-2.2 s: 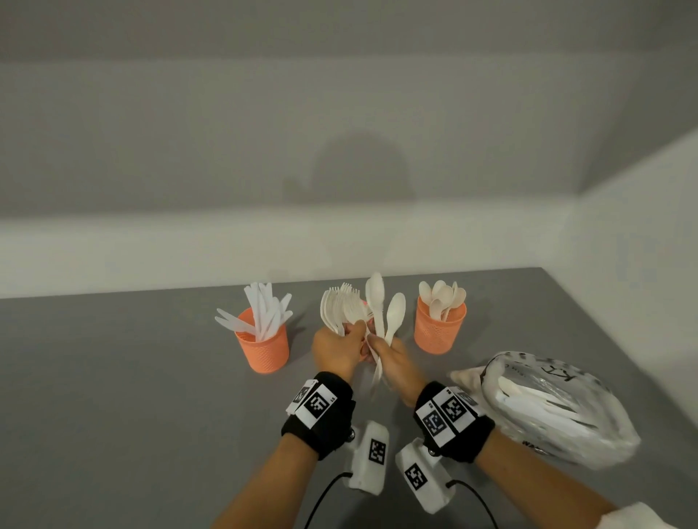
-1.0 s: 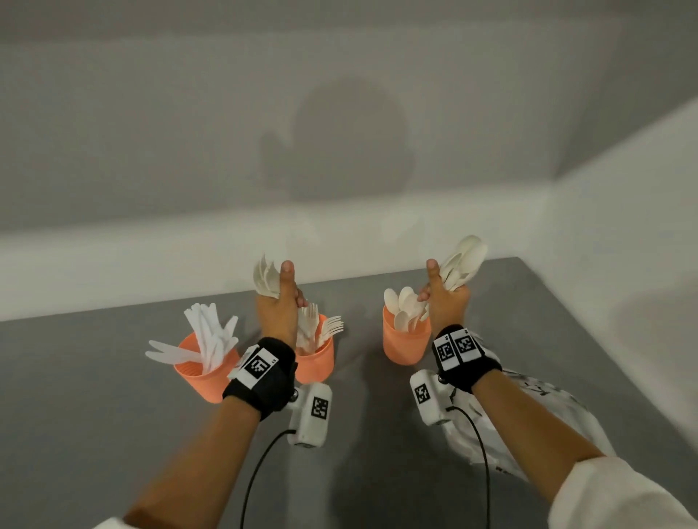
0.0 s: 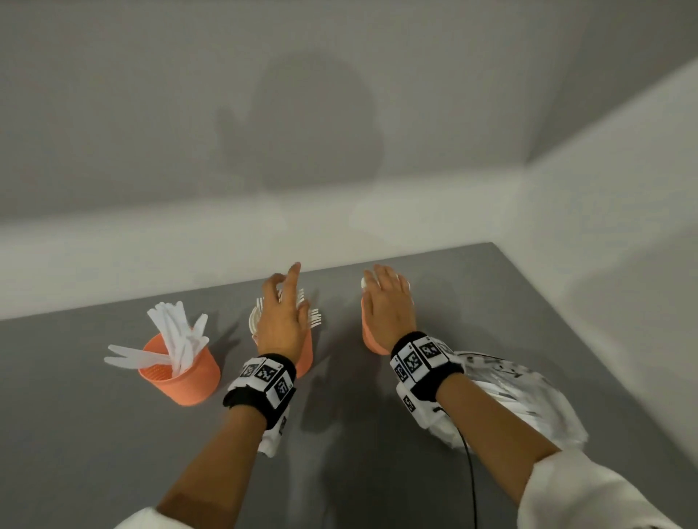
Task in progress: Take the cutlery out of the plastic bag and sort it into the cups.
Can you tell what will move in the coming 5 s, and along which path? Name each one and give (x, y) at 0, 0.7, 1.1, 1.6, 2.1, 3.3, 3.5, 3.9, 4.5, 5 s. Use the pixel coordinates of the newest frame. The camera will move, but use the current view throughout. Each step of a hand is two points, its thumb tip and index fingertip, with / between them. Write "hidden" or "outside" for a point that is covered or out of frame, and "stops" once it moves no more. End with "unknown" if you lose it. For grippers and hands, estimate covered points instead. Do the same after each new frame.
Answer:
clear plastic bag: (515, 400) (515, 400) (515, 400) (491, 412) (478, 414) (486, 434) (488, 433) (481, 431) (494, 434) (509, 449)
bunch of mixed white cutlery: hidden hidden hidden (479, 396) (458, 392) (457, 400) (462, 398) (455, 393) (467, 386) (482, 383)
left hand: (303, 301)/(298, 264) (299, 318)/(293, 308) (331, 305)/(297, 278) (462, 385)/(464, 379) (442, 402)/(445, 372) (416, 389)/(415, 379) (413, 388)/(413, 377) (414, 400)/(417, 392) (417, 393)/(434, 391) (433, 396)/(451, 404)
right hand: (369, 288)/(366, 271) (369, 294)/(369, 274) (371, 283)/(379, 272) (501, 412)/(490, 387) (451, 409)/(449, 377) (459, 418)/(454, 387) (471, 415)/(464, 390) (464, 409)/(455, 382) (476, 415)/(468, 389) (475, 431)/(463, 379)

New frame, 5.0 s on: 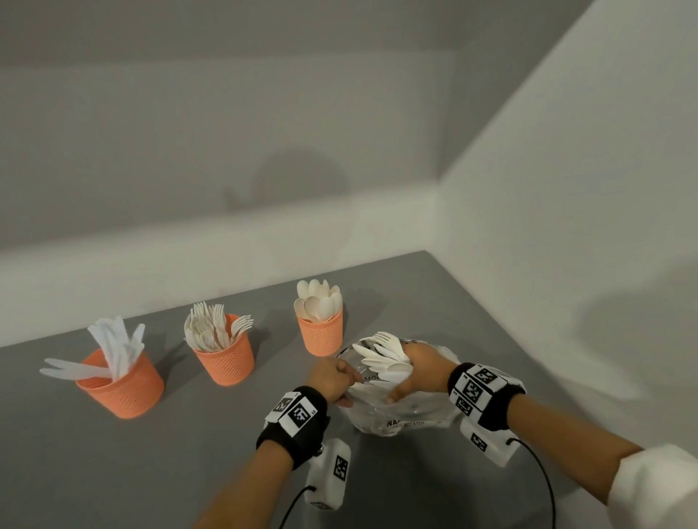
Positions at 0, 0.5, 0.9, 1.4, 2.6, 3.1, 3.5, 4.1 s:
bunch of mixed white cutlery: (387, 358) (379, 302) (256, 317) (178, 333) (152, 345) (189, 351) (177, 362) (193, 363)
left hand: (351, 378)/(363, 380) (321, 343)/(334, 349) (240, 357)/(262, 361) (178, 355)/(207, 347) (177, 369)/(183, 378) (170, 377)/(175, 400) (169, 353)/(159, 363) (152, 355)/(180, 351)
right hand: (381, 400)/(376, 359) (358, 297)/(365, 287) (229, 308)/(240, 304) (145, 352)/(158, 320) (119, 358)/(116, 364) (158, 352)/(162, 354) (149, 380)/(147, 363) (160, 382)/(167, 356)

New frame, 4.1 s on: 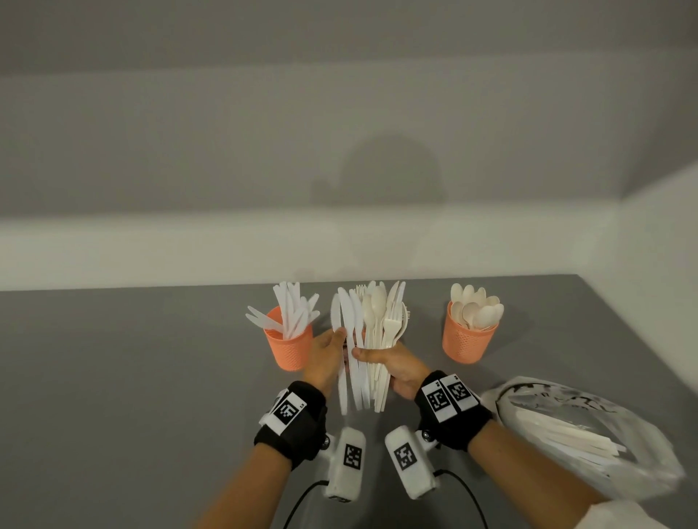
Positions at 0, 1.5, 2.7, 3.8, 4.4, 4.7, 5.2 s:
bunch of mixed white cutlery: (375, 342) (408, 342) (365, 349) (397, 347) (379, 356) (391, 350) (389, 349)
few white plastic knives: (342, 345) (287, 304) hidden hidden hidden hidden hidden
few white plastic knives: hidden hidden hidden (320, 340) (344, 343) (340, 350) (348, 329)
left hand: (343, 326)/(361, 328) (290, 286)/(283, 282) (376, 326)/(379, 333) (328, 294)/(330, 308) (381, 312)/(378, 332) (357, 324)/(367, 333) (355, 313)/(365, 328)
right hand: (349, 352)/(348, 330) (381, 340)/(394, 352) (350, 373)/(345, 368) (375, 346)/(384, 362) (354, 347)/(356, 366) (368, 339)/(364, 350) (367, 340)/(357, 348)

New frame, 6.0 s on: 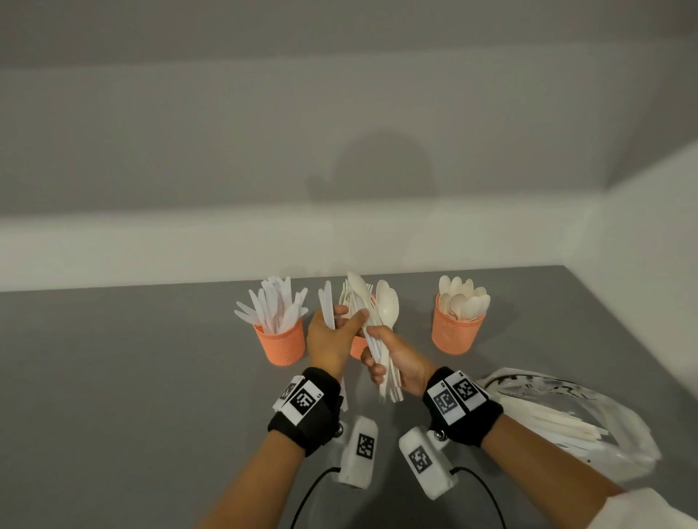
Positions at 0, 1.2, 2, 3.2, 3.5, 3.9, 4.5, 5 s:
bunch of mixed white cutlery: (380, 334) (379, 330) (388, 320) (380, 326) (379, 334) (396, 342) (407, 339) (393, 347)
few white plastic knives: (330, 325) (338, 331) (217, 260) hidden hidden hidden hidden hidden
few white plastic forks: hidden hidden hidden (359, 306) (352, 316) (352, 327) (355, 317) (352, 308)
left hand: (361, 308)/(349, 310) (353, 316)/(359, 328) (231, 242)/(241, 269) (345, 309)/(354, 322) (352, 316)/(366, 327) (381, 321)/(378, 337) (361, 311)/(372, 313) (377, 286)/(370, 313)
right hand: (366, 324)/(350, 332) (357, 325)/(356, 325) (373, 310)/(374, 328) (372, 326)/(353, 328) (363, 341)/(353, 348) (385, 354)/(376, 359) (390, 344)/(374, 353) (386, 352)/(372, 345)

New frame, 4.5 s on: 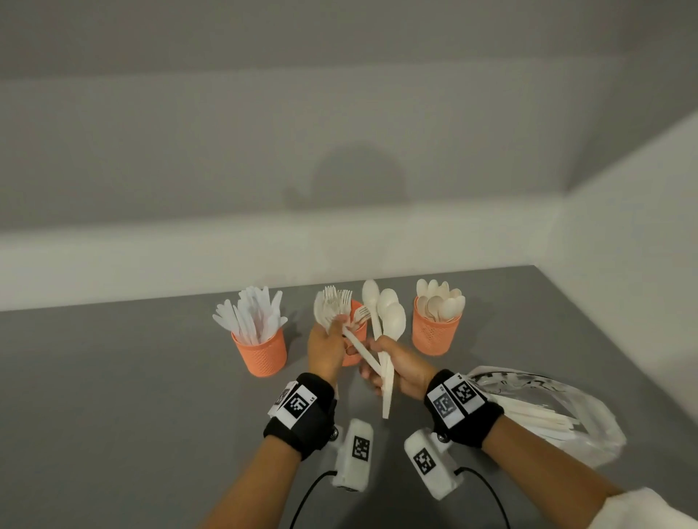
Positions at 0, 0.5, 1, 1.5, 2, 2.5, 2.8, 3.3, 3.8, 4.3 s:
bunch of mixed white cutlery: (385, 342) (373, 351) (386, 358) (386, 329) (415, 317) (478, 241) (481, 234) (464, 268) (456, 275) (457, 279)
few white plastic forks: (334, 323) (330, 314) (342, 324) (363, 308) (367, 318) (316, 290) (317, 249) (342, 283) (334, 297) (341, 299)
left hand: (339, 316)/(351, 319) (353, 291)/(348, 318) (374, 315)/(368, 331) (380, 309)/(375, 312) (386, 294)/(394, 320) (335, 265)/(338, 289) (322, 227)/(336, 251) (348, 268)/(354, 287) (344, 283)/(338, 283) (342, 291)/(341, 298)
right hand: (368, 348)/(353, 357) (366, 356)/(352, 350) (352, 357)/(369, 379) (371, 329)/(373, 317) (387, 304)/(396, 311) (459, 221)/(461, 235) (468, 213)/(472, 231) (446, 254)/(451, 270) (446, 268)/(450, 250) (457, 255)/(453, 250)

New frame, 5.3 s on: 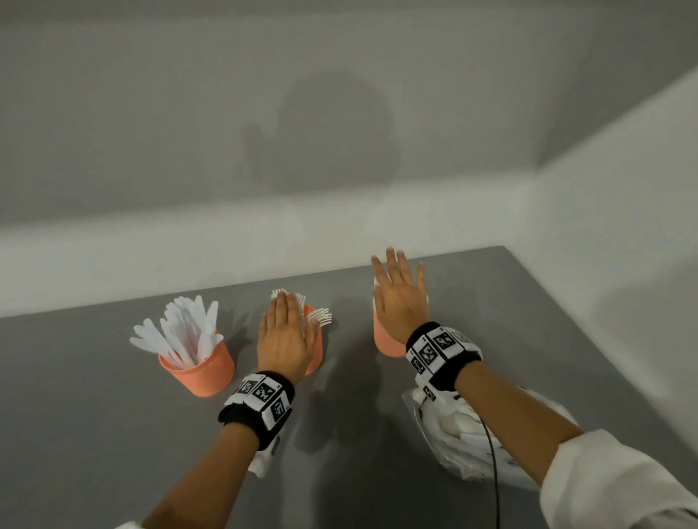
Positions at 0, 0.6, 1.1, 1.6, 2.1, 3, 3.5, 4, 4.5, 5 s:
clear plastic bag: (478, 438) (478, 438) (478, 438) (491, 436) (478, 423) (466, 427) (469, 426) (503, 418) stops
bunch of white cutlery, mostly knives: hidden hidden hidden (464, 421) (450, 402) (463, 397) (492, 377) (402, 337) (294, 357) (260, 360)
left hand: (314, 317)/(289, 294) (311, 312)/(290, 298) (374, 323)/(374, 304) (456, 422)/(451, 394) (416, 397)/(435, 386) (416, 393)/(416, 398) (440, 392)/(450, 398) (336, 393)/(368, 405) (281, 394)/(308, 393) (284, 411)/(273, 425)
right hand: (376, 285)/(373, 259) (382, 292)/(383, 274) (431, 345)/(435, 363) (478, 451)/(456, 398) (462, 422)/(450, 395) (464, 416)/(451, 376) (465, 383)/(473, 383) (374, 323)/(377, 331) (265, 381)/(280, 354) (224, 392)/(225, 402)

